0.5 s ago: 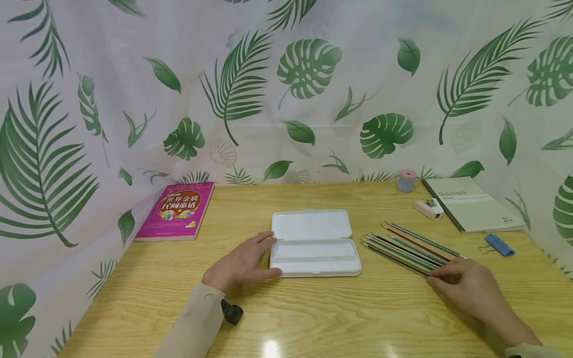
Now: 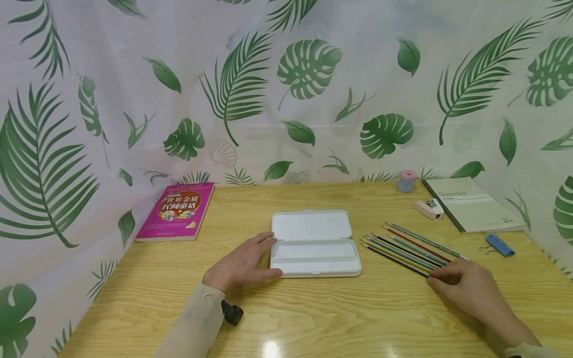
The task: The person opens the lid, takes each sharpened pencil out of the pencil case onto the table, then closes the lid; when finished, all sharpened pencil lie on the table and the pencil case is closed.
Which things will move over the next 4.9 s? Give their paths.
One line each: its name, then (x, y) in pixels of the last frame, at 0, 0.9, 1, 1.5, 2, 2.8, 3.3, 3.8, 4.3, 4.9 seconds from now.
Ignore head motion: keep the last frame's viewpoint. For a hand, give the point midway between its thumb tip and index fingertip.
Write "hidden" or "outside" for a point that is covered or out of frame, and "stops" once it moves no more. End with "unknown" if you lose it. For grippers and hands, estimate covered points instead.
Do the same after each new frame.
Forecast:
right hand: (424, 271) (404, 258) (400, 257) (380, 249) (363, 241) (348, 217) (346, 214) (346, 208) (349, 204) (357, 210)

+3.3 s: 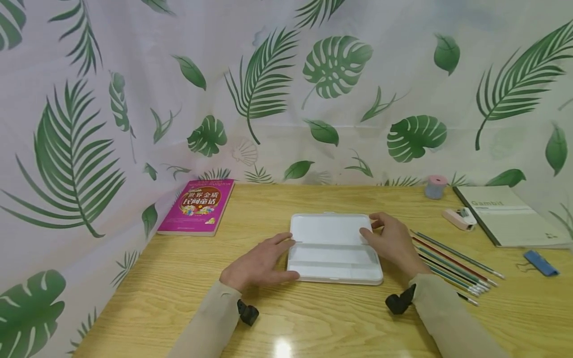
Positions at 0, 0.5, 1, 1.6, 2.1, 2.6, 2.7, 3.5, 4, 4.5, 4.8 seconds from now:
white pencil case with hinged lid: (333, 249) (332, 246) (333, 247) (336, 250) (336, 261) (336, 264) stops
right hand: (368, 219) (369, 213) (372, 208) (380, 216) (382, 236) (380, 255) (379, 257) stops

